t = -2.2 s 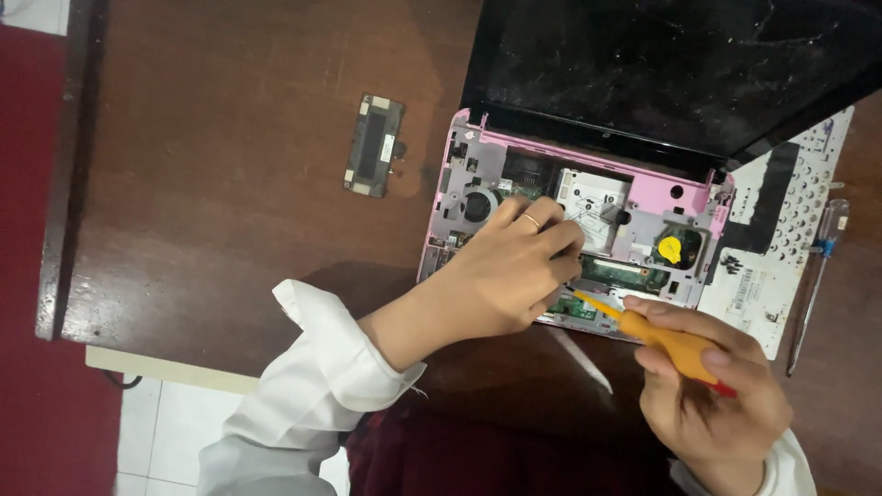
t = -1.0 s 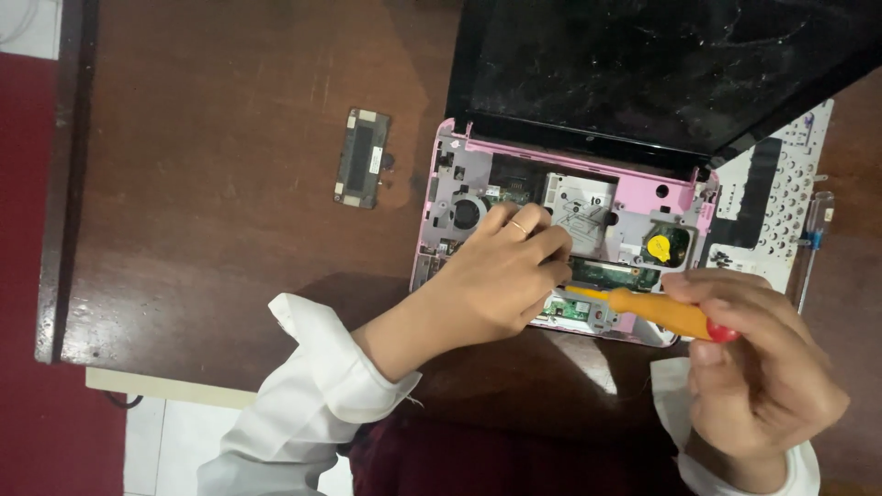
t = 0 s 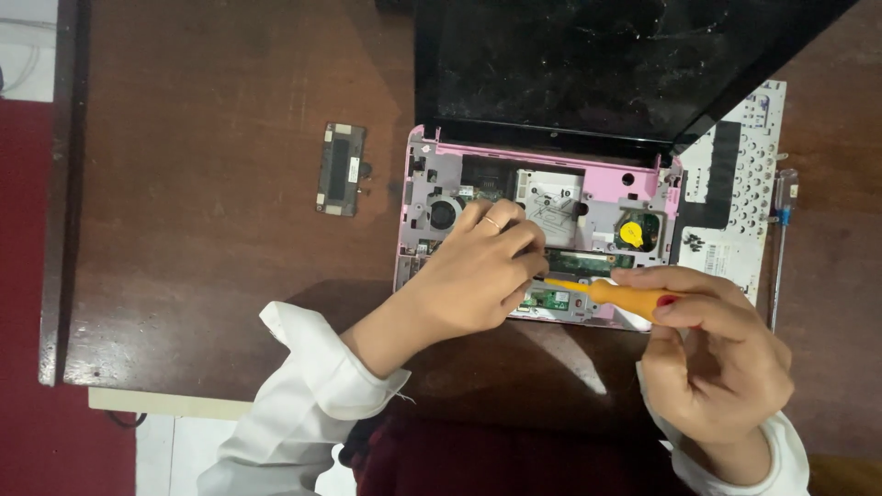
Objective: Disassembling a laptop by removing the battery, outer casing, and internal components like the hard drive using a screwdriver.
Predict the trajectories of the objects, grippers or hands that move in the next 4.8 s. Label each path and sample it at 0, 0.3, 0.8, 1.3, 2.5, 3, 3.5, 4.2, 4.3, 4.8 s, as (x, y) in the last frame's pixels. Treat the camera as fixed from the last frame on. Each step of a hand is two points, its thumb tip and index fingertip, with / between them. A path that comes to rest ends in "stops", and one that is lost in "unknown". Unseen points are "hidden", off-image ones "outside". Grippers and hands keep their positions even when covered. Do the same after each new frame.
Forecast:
yellow screwdriver with red cap: (619, 295) (624, 299) (645, 323) (620, 321) (673, 350) (662, 344) (635, 376) (632, 393) (632, 397) (641, 395)
left hand: (524, 280)/(533, 271) (533, 285)/(533, 272) (463, 279)/(452, 281) (444, 282)/(434, 274) (559, 350)/(578, 328) (558, 349)/(578, 328) (567, 341)/(578, 329) (567, 339)/(577, 326) stops
right hand: (670, 325)/(663, 314) (677, 323)/(676, 318) (682, 346)/(690, 332) (640, 346)/(639, 331) (646, 354)/(729, 361) (638, 339)/(696, 334) (623, 358)/(649, 376) (617, 391)/(646, 425) (618, 398)/(643, 431) (632, 392)/(655, 424)

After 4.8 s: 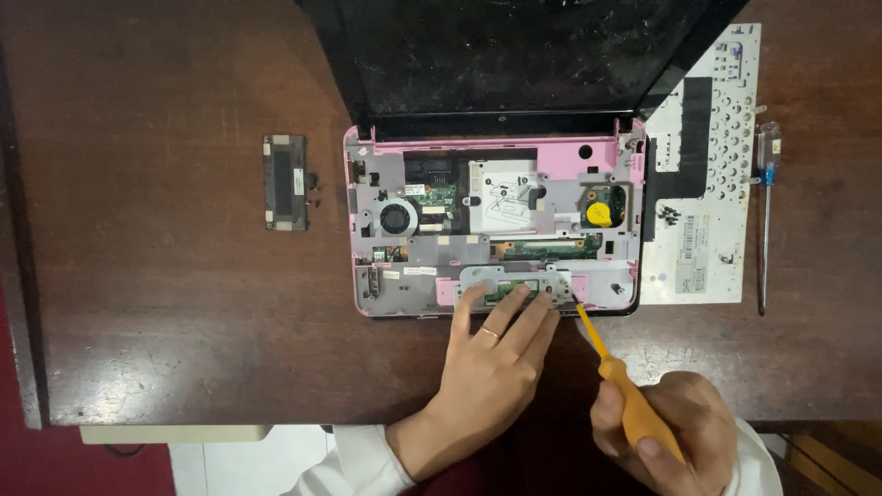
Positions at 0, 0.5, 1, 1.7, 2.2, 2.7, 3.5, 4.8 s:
yellow screwdriver with red cap: (622, 386) (616, 376) (613, 373) (613, 348) (615, 328) (607, 349) hidden (625, 356)
left hand: (542, 327)/(553, 314) (543, 329)/(553, 315) (542, 328)/(555, 314) (540, 330)/(554, 313) (537, 341)/(557, 316) (533, 322)/(535, 326) (564, 358)/(577, 314) (542, 325)/(550, 309)
right hand: (616, 381)/(633, 421) (602, 377)/(635, 418) (607, 374)/(631, 413) (595, 351)/(636, 373) (597, 336)/(634, 319) (579, 377)/(596, 332) (654, 399)/(578, 380) (640, 377)/(577, 361)

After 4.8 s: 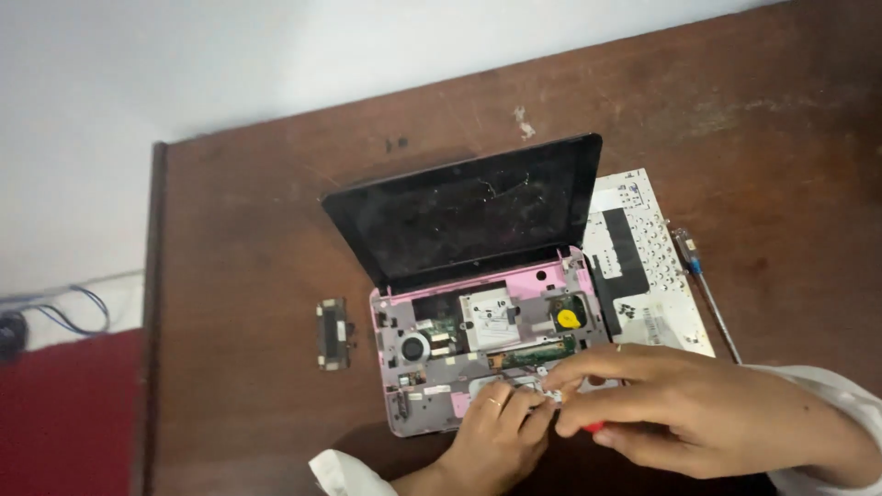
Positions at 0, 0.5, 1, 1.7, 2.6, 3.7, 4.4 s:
yellow screwdriver with red cap: (584, 420) (583, 403) (588, 392) (576, 381) (593, 375) (580, 389) (583, 388)
left hand: (548, 418)/(551, 402) (543, 415)/(543, 407) (549, 415)/(546, 407) (553, 399)/(555, 397) (557, 403)/(558, 404) stops
right hand: (598, 435)/(550, 430) (603, 417)/(554, 412) (608, 412)/(568, 391) (626, 402)/(577, 386) (638, 383)/(608, 366) (617, 418)/(578, 403) (620, 420)/(585, 402)

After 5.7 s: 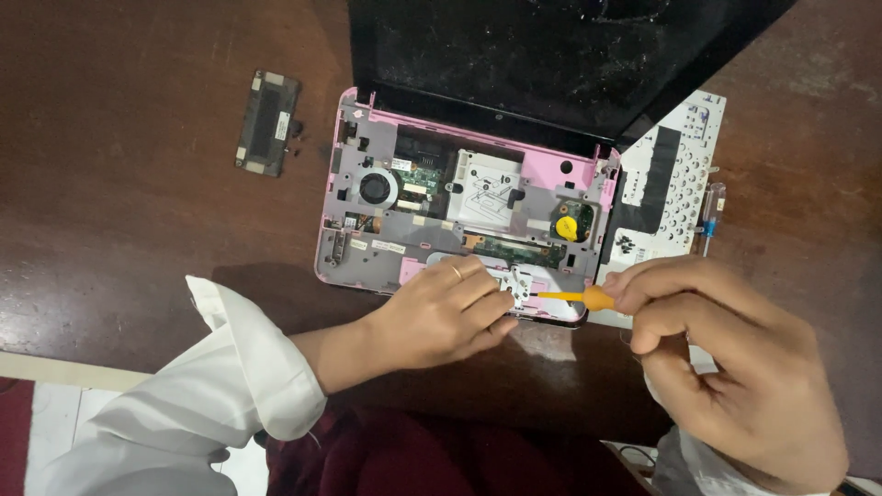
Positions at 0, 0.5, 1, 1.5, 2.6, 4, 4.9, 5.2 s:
yellow screwdriver with red cap: (597, 298) (582, 301) (583, 311) (593, 305) (583, 312) (619, 295) (659, 291) (611, 313)
left hand: (516, 317)/(495, 310) (509, 297)/(497, 304) (506, 298)/(504, 300) (502, 290)/(496, 301) (494, 283)/(495, 295) (516, 308)/(496, 302) (474, 290)/(478, 296) (346, 254)/(351, 256)
right hand: (647, 323)/(642, 358) (629, 326)/(625, 360) (584, 327)/(604, 288) (601, 319)/(615, 289) (555, 318)/(614, 295) (650, 313)/(662, 285) (701, 299)/(733, 288) (634, 337)/(655, 320)

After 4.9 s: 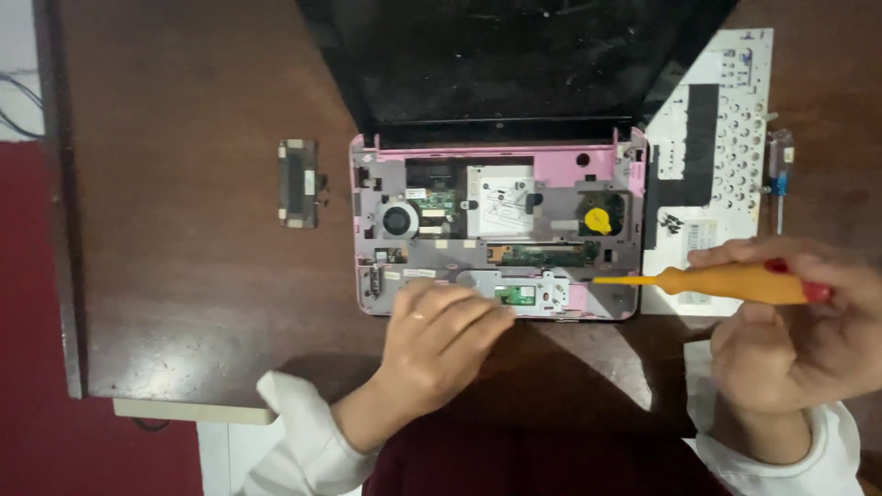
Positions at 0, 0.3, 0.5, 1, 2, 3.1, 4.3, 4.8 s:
yellow screwdriver with red cap: (710, 281) (657, 312) (637, 324) (661, 336) (543, 366) (452, 328) (456, 341) (434, 339)
left hand: (502, 311)/(506, 316) (383, 291)/(386, 293) (380, 289)/(379, 285) (383, 289)/(377, 279) (375, 298)/(370, 281) (381, 297)/(377, 286) (426, 350)/(410, 269) (431, 361)/(453, 355)
right hand: (765, 283)/(799, 268) (690, 335)/(703, 319) (640, 334)/(690, 350) (626, 323)/(661, 320) (576, 326)/(518, 323) (439, 333)/(441, 326) (462, 360)/(420, 362) (461, 352)/(413, 397)

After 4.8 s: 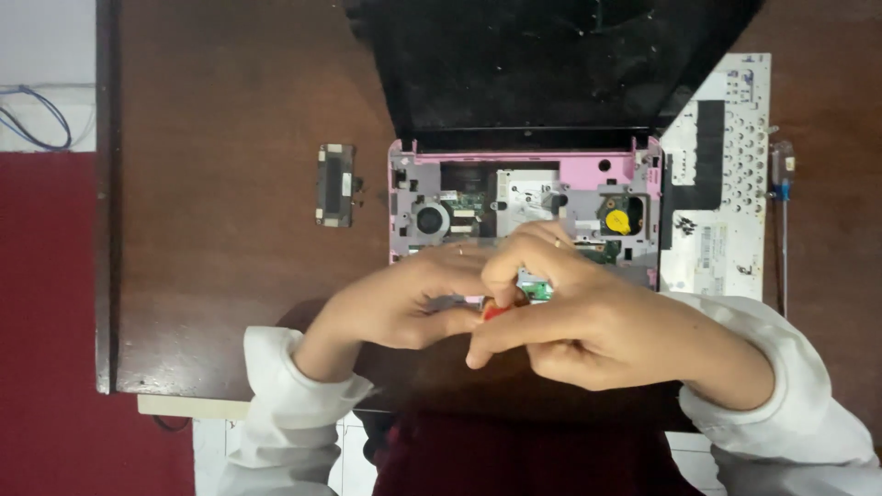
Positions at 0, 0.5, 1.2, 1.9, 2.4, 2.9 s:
yellow screwdriver with red cap: (493, 311) (481, 294) (493, 300) (496, 326) (490, 300) (488, 306)
left hand: (493, 331)/(507, 330) (512, 317)/(485, 284) (509, 307)/(507, 287) (512, 321)/(497, 293) (498, 316)/(495, 287) (512, 310)/(486, 290)
right hand: (516, 326)/(477, 363) (494, 330)/(452, 324) (526, 301)/(473, 285) (516, 331)/(468, 312) (511, 320)/(478, 287) (501, 326)/(472, 292)

